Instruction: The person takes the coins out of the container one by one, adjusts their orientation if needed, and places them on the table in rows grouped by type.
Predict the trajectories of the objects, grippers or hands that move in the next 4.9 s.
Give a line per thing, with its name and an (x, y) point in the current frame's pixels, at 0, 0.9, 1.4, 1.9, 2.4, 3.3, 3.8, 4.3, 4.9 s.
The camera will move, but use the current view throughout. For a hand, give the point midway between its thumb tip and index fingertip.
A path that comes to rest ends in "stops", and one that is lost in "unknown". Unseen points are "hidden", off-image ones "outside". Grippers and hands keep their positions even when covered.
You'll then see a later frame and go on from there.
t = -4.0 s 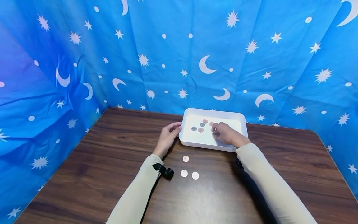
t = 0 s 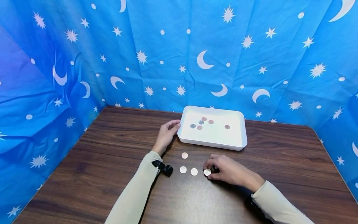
copper coin: (211, 122) (211, 122) (211, 122) (210, 123) (209, 130) (211, 131) (211, 133) (210, 135) (207, 137)
right hand: (198, 171) (196, 172) (203, 143) (203, 127) (202, 131) (202, 133) (201, 133) (201, 134) (198, 136)

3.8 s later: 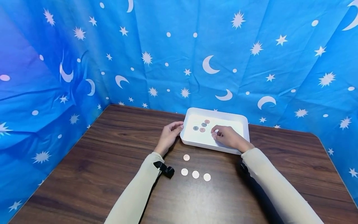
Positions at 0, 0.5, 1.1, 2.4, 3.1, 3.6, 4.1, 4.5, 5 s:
copper coin: (214, 134) (214, 136) (211, 138) (198, 159) stops
right hand: (204, 134) (204, 135) (202, 137) (191, 157) (189, 158) (194, 151) (197, 132) (196, 130) (199, 131)

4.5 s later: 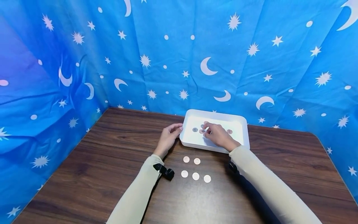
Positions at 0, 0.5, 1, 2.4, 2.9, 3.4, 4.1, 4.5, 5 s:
copper coin: (202, 131) (204, 132) (212, 134) (212, 135) (212, 138) (210, 147) (208, 160) stops
right hand: (195, 131) (199, 132) (205, 133) (202, 135) (203, 138) (201, 146) (200, 160) stops

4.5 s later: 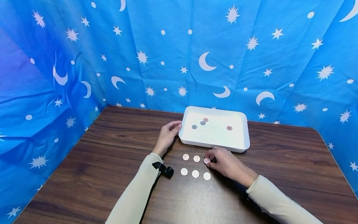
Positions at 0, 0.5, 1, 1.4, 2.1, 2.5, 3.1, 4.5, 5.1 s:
silver coin: (202, 123) (202, 123) (202, 123) (202, 123) (202, 123) (202, 124) (211, 129) (213, 129) (214, 133)
right hand: (198, 160) (199, 159) (200, 159) (198, 146) (196, 128) (195, 127) (205, 131) (203, 130) (205, 132)

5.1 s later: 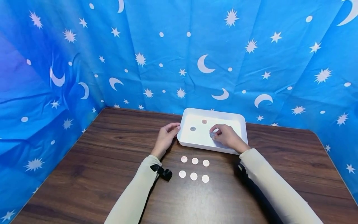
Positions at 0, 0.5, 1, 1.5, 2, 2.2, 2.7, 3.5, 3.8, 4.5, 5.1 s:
silver coin: (213, 134) (219, 134) (221, 148) (218, 170) (218, 180) stops
copper coin: (228, 130) (228, 130) (228, 130) (228, 130) (228, 130) (228, 130) (228, 130) (228, 130) (228, 130) (212, 131) (211, 132)
right hand: (204, 134) (211, 133) (214, 146) (212, 167) (210, 175) (211, 176) (212, 174) (216, 131) (217, 131) (203, 131) (203, 132)

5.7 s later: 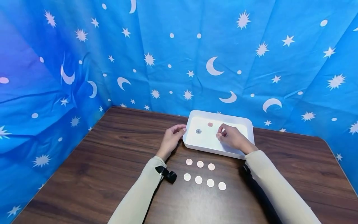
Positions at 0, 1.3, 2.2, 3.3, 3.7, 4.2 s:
copper coin: (219, 135) (226, 145) (224, 166) (223, 169) stops
right hand: (209, 134) (221, 145) (218, 163) (217, 167) (218, 162) (213, 137)

